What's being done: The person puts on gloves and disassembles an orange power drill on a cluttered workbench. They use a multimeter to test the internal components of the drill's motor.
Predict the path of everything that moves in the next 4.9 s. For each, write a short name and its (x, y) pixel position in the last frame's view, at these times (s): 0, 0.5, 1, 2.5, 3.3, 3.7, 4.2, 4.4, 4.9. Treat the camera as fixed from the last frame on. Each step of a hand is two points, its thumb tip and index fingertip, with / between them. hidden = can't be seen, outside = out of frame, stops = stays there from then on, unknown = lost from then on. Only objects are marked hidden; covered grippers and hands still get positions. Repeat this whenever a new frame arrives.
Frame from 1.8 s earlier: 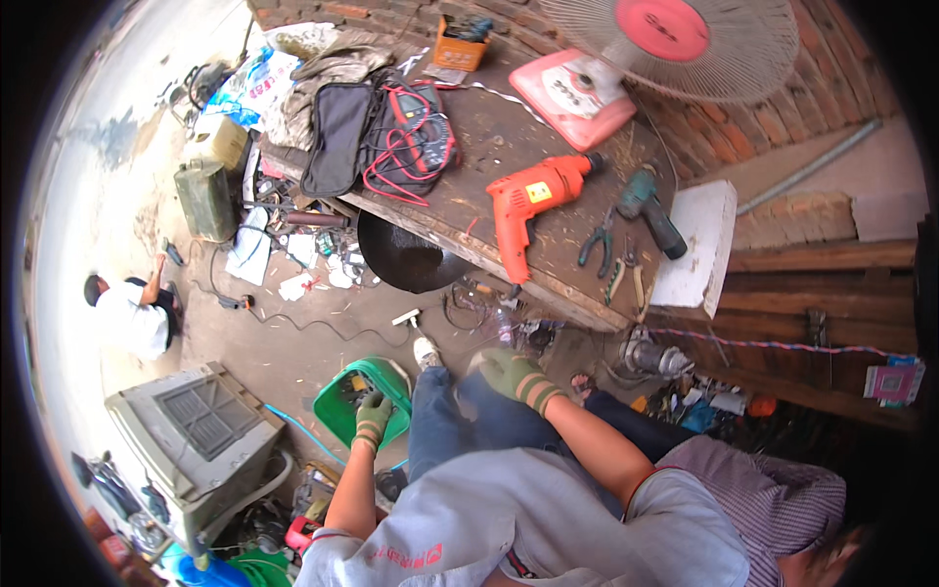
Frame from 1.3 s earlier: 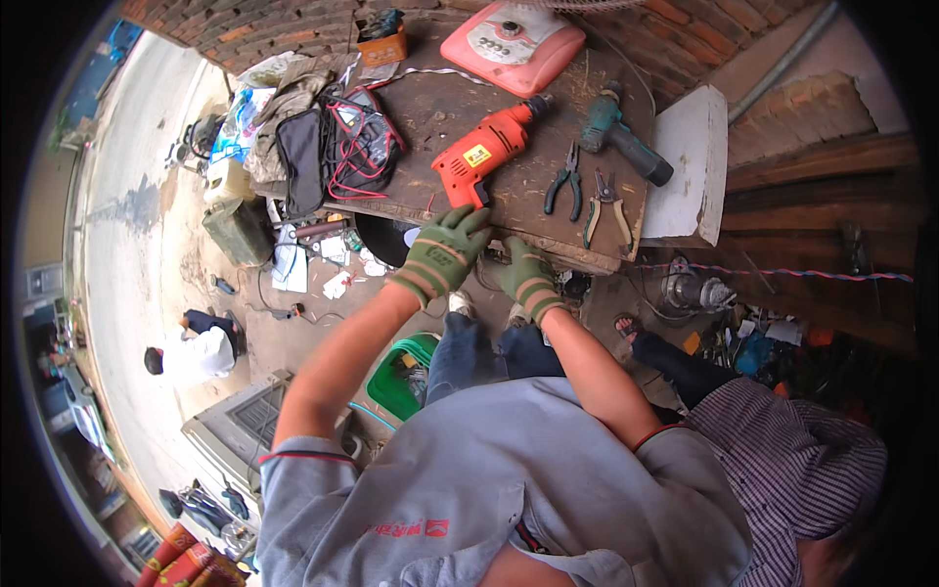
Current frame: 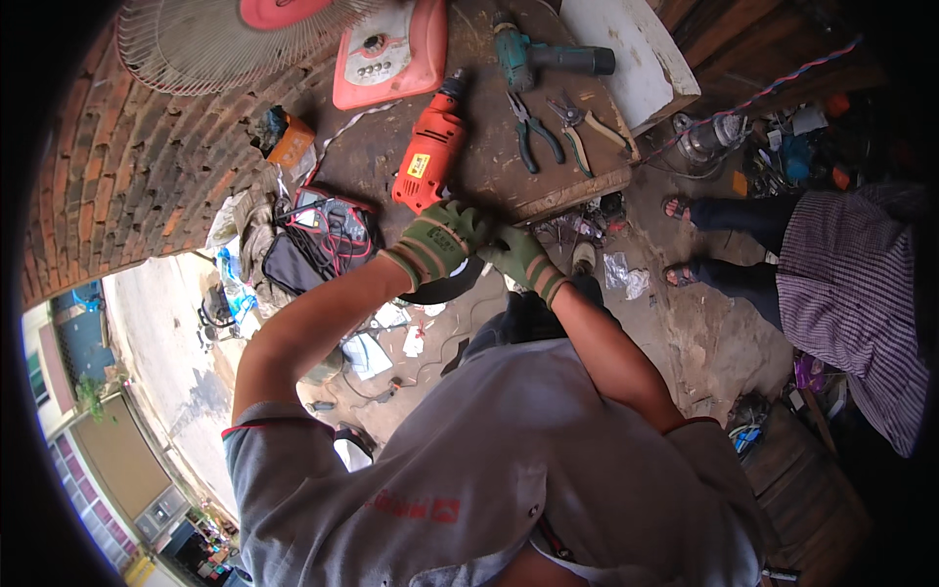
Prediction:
orange power drill body: (430, 156) (435, 149) (433, 144) (435, 141) (437, 156) (458, 152) (454, 154) (450, 158) (446, 159)
orange drill housing half with yellow label: (423, 166) (431, 156) (430, 148) (432, 146) (432, 166) (454, 157) (454, 156) (450, 160) (446, 159)
left hand: (473, 245)/(478, 227) (449, 178)/(406, 144) (449, 176)/(419, 160) (449, 177)/(418, 150) (427, 201)/(394, 203) (472, 217)/(429, 215) (458, 218)/(425, 212) (457, 218)/(423, 212) (449, 219)/(424, 216)
right hand: (477, 251)/(478, 234) (475, 249)/(481, 238) (474, 247)/(484, 238) (476, 245)/(485, 237) (482, 250)/(496, 240) (490, 261)/(488, 247) (477, 155)/(431, 106) (478, 162)/(428, 124) (472, 161)/(423, 126)

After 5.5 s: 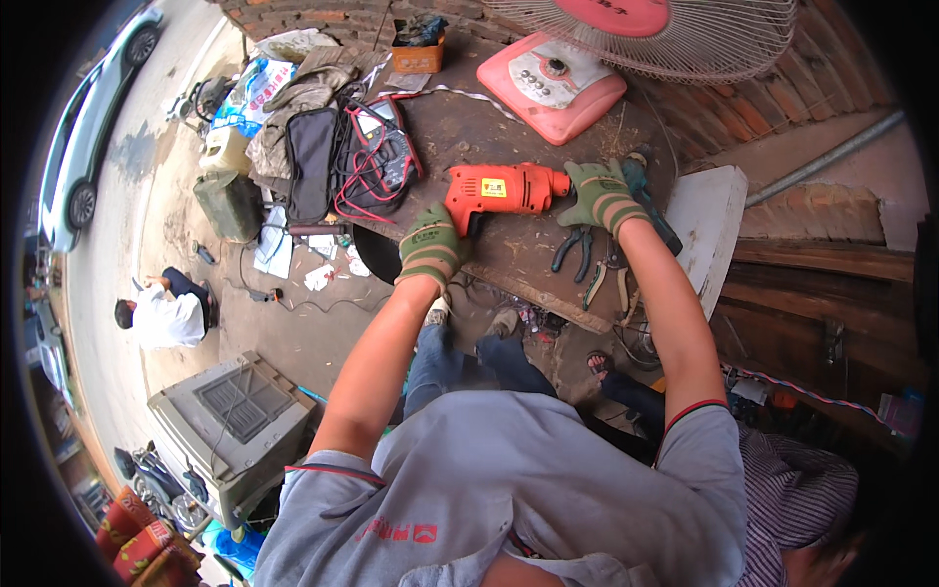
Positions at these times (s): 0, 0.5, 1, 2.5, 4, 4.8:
orange drill housing half with yellow label: (491, 189) (512, 189) (513, 186) (421, 99) (441, 101) (441, 101)
left hand: (467, 231)/(443, 200) (488, 203)/(496, 165) (485, 208)/(497, 169) (411, 103)/(424, 79) (444, 239)/(433, 203) (454, 242)/(451, 193)
right hand: (566, 221)/(570, 166) (554, 203)/(559, 180) (555, 203)/(558, 179) (557, 369)/(564, 357) (493, 264)/(492, 262) (470, 220)/(471, 226)

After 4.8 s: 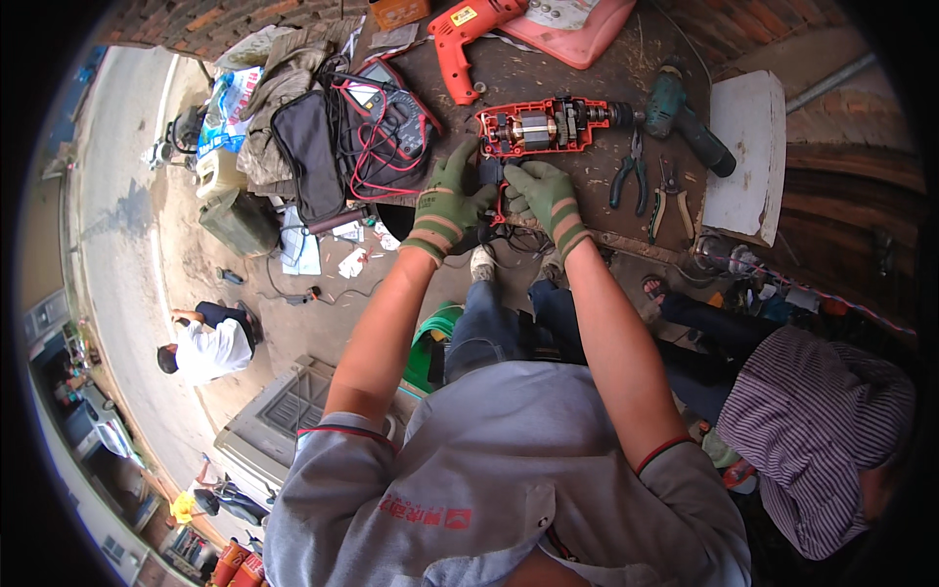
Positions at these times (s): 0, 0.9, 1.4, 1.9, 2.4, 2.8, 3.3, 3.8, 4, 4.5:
needle-nose pliers with dark green handles: (632, 170) (632, 170) (656, 176) (576, 176) (553, 157) (539, 161) (523, 160) (601, 173) (637, 193) (630, 187)
left hand: (495, 197)/(478, 145) (494, 199)/(490, 160) (513, 192)/(473, 149) (515, 191)/(478, 147) (517, 189)/(480, 147) (515, 190)/(486, 150) (515, 186)/(486, 145) (511, 189)/(493, 154) (507, 191)/(488, 154) (497, 192)/(496, 153)
right hand: (506, 170)/(508, 175) (616, 201)/(655, 169) (647, 199)/(643, 177) (594, 189)/(600, 176) (565, 173)/(580, 156) (569, 174)/(577, 160) (553, 176)/(560, 168) (605, 201)/(626, 206) (619, 210)/(636, 211) (536, 176)/(540, 166)

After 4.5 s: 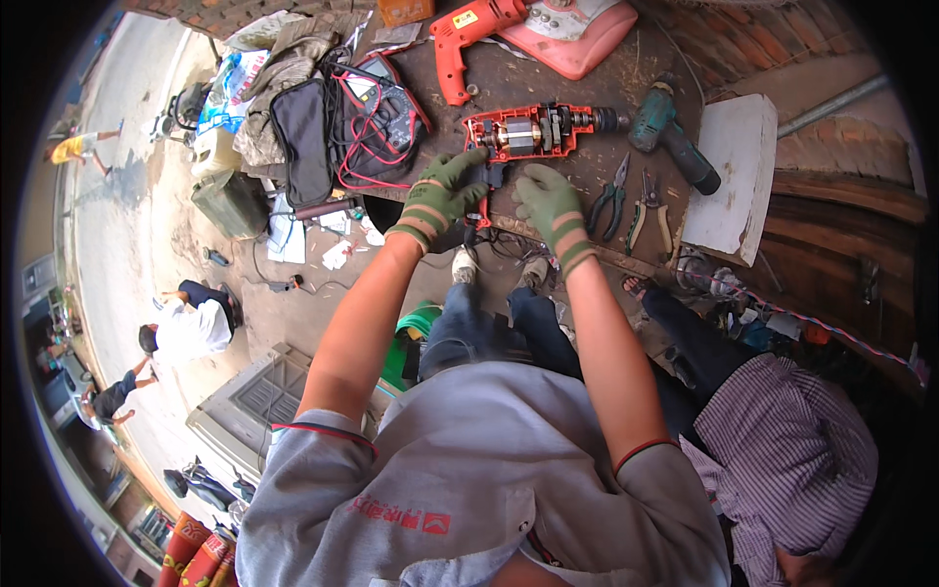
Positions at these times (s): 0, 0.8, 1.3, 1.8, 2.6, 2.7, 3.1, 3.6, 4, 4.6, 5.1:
black drill trigger switch: (487, 176) (496, 173) (503, 166) (488, 176) (477, 175) (477, 175) (457, 178) (465, 179) (448, 183) stops
left hand: (480, 192)/(482, 154) (496, 186)/(496, 153) (501, 186)/(500, 153) (487, 185)/(488, 153) (476, 191)/(474, 160) (474, 190)/(472, 157) (459, 197)/(459, 165) (487, 191)/(475, 173) (436, 188)/(451, 169) (438, 182)/(451, 165) (449, 201)/(440, 184)
right hand: (519, 180)/(525, 171) (514, 167)/(515, 160) (512, 168)/(534, 152) (502, 170)/(498, 178) (491, 174)/(485, 177) (494, 176)/(485, 177) (495, 178)/(485, 177) (492, 181)/(490, 175) (492, 179)/(484, 178) (482, 199)/(480, 176) (465, 198)/(472, 190)

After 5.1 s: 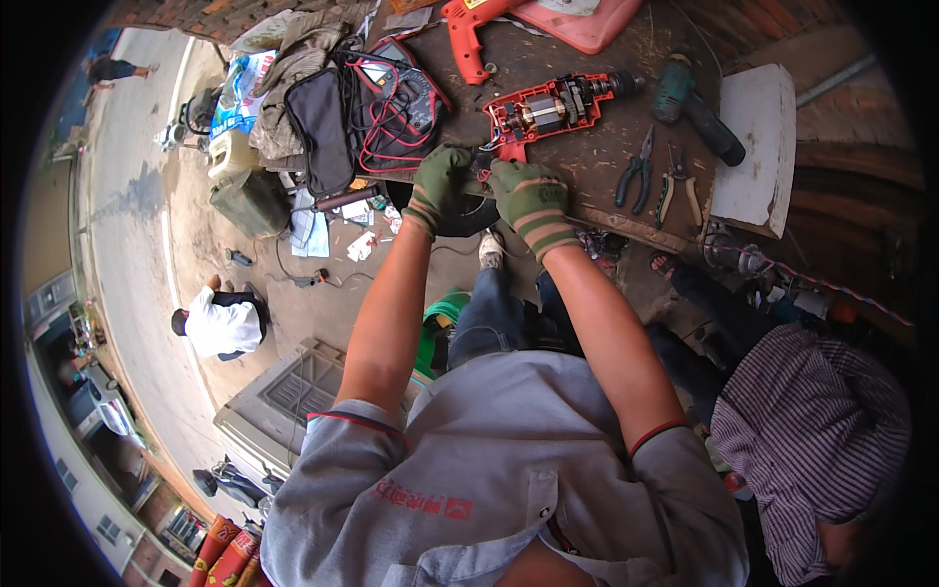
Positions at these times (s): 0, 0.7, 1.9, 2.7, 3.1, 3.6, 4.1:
red and black test probes with leads: (383, 92) (383, 92) (383, 92) (383, 92) (369, 63) (340, 49) (432, 247)
black drill trigger switch: (477, 163) (475, 166) (469, 161) (498, 164) stops
left hand: (475, 183)/(465, 165) (479, 178)/(473, 162) (473, 159)/(478, 155) (367, 63)/(360, 55) (366, 59)/(352, 50) (337, 49)/(332, 41) (403, 240)/(425, 219)
right hand: (491, 178)/(497, 170) (499, 179)/(504, 172) (527, 193)/(531, 180) (572, 270)/(571, 261) (566, 275)/(568, 264) (562, 276)/(564, 265) (464, 240)/(472, 167)

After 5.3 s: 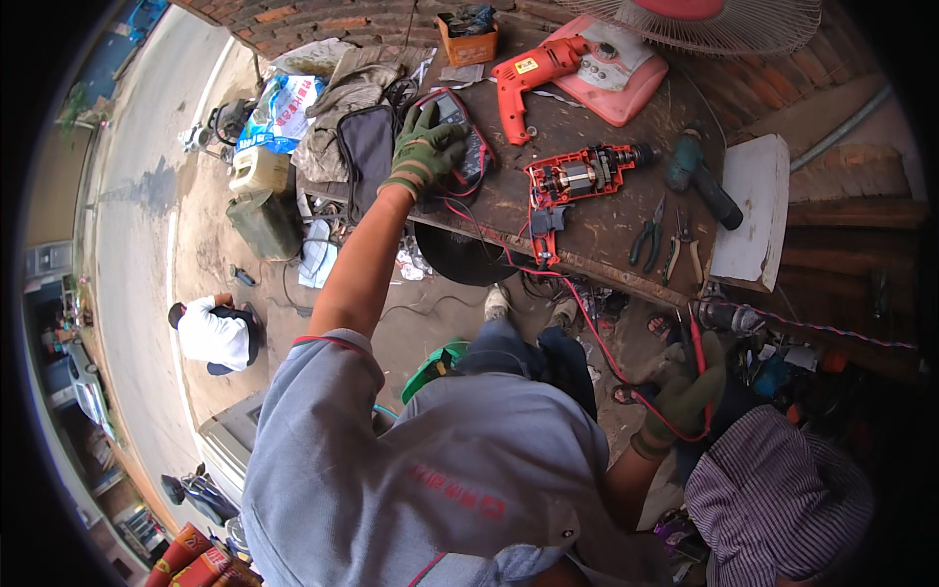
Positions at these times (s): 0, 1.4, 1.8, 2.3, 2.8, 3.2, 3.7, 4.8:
red and black test probes with leads: (693, 340) (680, 314) (650, 313) (600, 279) (567, 253) (550, 234) (533, 224) (528, 220)
black drill trigger switch: (544, 220) (544, 220) (528, 218) (510, 215) stops
left hand: (459, 149)/(462, 129) (456, 179)/(454, 141) (572, 233)/(555, 187) (502, 216)/(502, 198) (495, 216)/(495, 184) (499, 214)/(500, 188) (500, 212)/(509, 198) (502, 211)/(510, 197)
right hand: (696, 366)/(707, 340) (694, 334)/(697, 309) (675, 326)/(671, 303) (606, 294)/(609, 272) (571, 259)/(572, 245) (563, 232)/(559, 221) (536, 224)/(532, 212) (534, 222)/(529, 214)

